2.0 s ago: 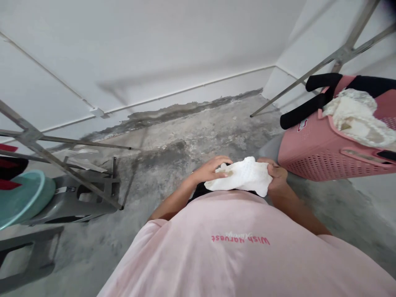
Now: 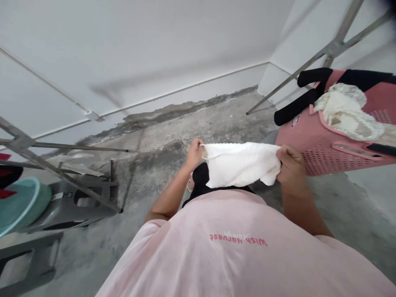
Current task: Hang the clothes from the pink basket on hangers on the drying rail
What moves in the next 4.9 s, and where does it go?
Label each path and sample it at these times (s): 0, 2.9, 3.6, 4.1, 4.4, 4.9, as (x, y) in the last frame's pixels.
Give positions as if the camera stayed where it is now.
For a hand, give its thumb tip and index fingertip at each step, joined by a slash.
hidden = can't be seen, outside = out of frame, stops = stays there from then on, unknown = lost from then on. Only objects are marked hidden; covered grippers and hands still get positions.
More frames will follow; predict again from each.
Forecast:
white knit top: (240, 164) (225, 187) (220, 181) (200, 177) (211, 163) (226, 172)
pale wire hanger: hidden hidden (245, 155) (246, 154) (281, 133) (320, 187)
left hand: (201, 148)/(204, 147) (226, 197)/(221, 197) (200, 185)/(198, 176) (186, 164)/(184, 163) (210, 144)/(207, 144) (227, 162)/(224, 164)

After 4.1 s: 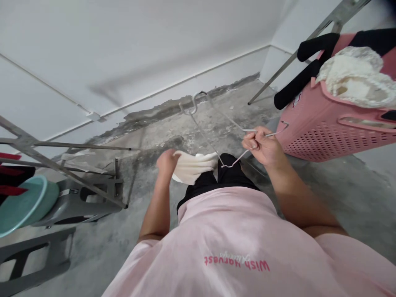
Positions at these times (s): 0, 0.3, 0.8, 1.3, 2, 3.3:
white knit top: (194, 167) (196, 147) (212, 156) (213, 160) (206, 154) (236, 129)
pale wire hanger: (232, 134) (267, 103) (313, 159) (258, 127) (220, 151) (263, 129)
left hand: (178, 154)/(176, 153) (194, 127)/(191, 128) (213, 145)/(210, 148) (210, 146)/(207, 148) (172, 137)/(173, 139) (217, 162)/(219, 161)
right hand: (260, 132)/(254, 140) (284, 129)/(269, 142) (303, 139)/(292, 152) (283, 141)/(263, 149) (239, 154)/(239, 161) (267, 111)/(263, 115)

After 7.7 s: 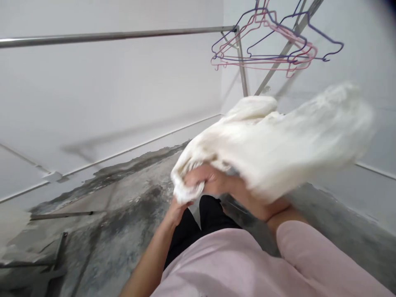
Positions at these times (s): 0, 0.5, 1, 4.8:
cream lace blouse: (266, 144) (190, 189) hidden (188, 201)
purple wire hanger: (254, 36) (254, 36) (254, 36) (231, 161)
left hand: (188, 192)/(186, 188) (174, 190)/(182, 187) unknown

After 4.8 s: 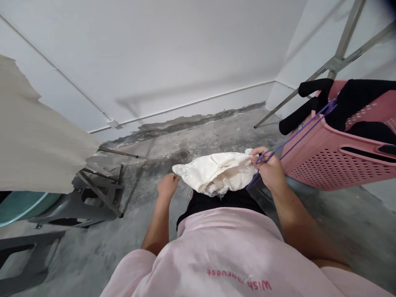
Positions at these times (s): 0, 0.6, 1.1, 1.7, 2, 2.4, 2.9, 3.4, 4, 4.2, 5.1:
cream lace blouse: (218, 172) (231, 174) (221, 184) (222, 189) (219, 182) (220, 180) (208, 177) (216, 182) (228, 184) (220, 171) (215, 165)
purple wire hanger: (291, 143) (302, 143) (259, 158) (276, 109) (243, 146) (244, 157) (220, 168) (228, 174) (235, 173) (215, 154) (197, 154)
left hand: (180, 175)/(179, 178) (223, 186)/(221, 182) (198, 170)/(204, 173) (211, 165)/(210, 166) (206, 164)/(205, 164) (209, 170)/(208, 167) (178, 158)/(172, 158) (195, 171)/(194, 157) (205, 174)/(206, 175) (182, 163)/(183, 164) (220, 180)/(222, 175)
right hand: (250, 157)/(251, 156) (254, 160)/(254, 161) (258, 156)/(257, 152) (305, 164)/(289, 167) (275, 178)/(269, 180) (279, 179)/(270, 176) (240, 171)/(236, 173) (239, 174)/(234, 177) (238, 173)/(233, 171) (245, 170)/(241, 159) (210, 196)/(215, 190)

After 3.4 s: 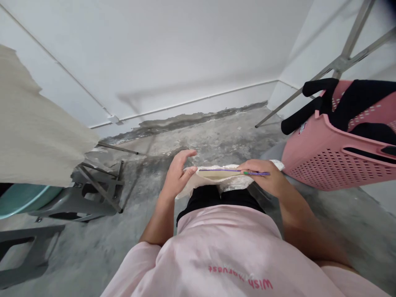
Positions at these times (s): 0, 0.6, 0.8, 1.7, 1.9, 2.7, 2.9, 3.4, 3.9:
cream lace blouse: (218, 179) (230, 181) (222, 168) (218, 162) (211, 158) (8, 109) outside outside (24, 102)
purple wire hanger: (230, 171) (237, 170) (218, 151) (200, 150) (195, 139) outside outside outside hidden
left hand: (197, 168)/(197, 153) (207, 171)/(208, 172) (184, 159)/(186, 160) (223, 176)/(224, 172) (201, 165)/(204, 164) outside outside outside (197, 140)/(198, 137)
right hand: (241, 171)/(236, 174) (240, 171)/(236, 168) (247, 168)/(243, 156) (212, 193)/(217, 187) (212, 201)/(206, 181) (207, 196)/(202, 193) (207, 195)/(201, 193) (207, 195)/(203, 195) (219, 184)/(211, 176)

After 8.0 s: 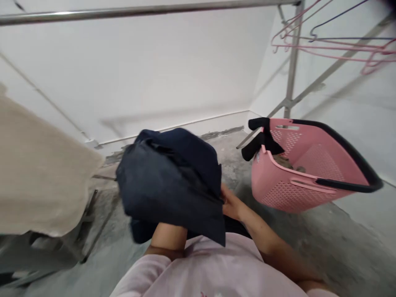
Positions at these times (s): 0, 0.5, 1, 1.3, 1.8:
dark navy garment: (173, 181) (192, 174) (202, 172) (211, 185) (219, 199)
right hand: (209, 211)/(207, 178) (222, 189)/(231, 167) (237, 183)/(239, 173) (259, 174)/(255, 170) (260, 176)/(251, 174)

